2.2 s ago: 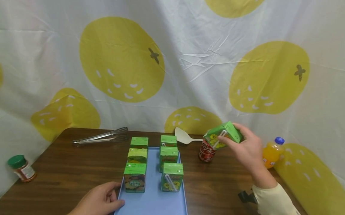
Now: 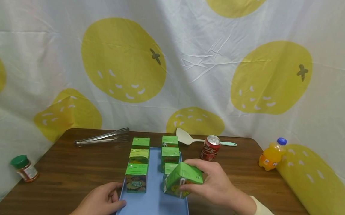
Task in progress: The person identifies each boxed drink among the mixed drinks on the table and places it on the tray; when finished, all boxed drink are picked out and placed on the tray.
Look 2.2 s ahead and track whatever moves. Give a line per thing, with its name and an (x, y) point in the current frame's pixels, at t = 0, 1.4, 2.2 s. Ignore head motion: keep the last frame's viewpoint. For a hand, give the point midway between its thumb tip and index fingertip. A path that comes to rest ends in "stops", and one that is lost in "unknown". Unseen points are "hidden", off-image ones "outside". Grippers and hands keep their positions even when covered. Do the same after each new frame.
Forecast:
green boxed drink with yellow flowers: (182, 180) (175, 195) (174, 197)
right hand: (182, 173) (171, 189) (170, 190)

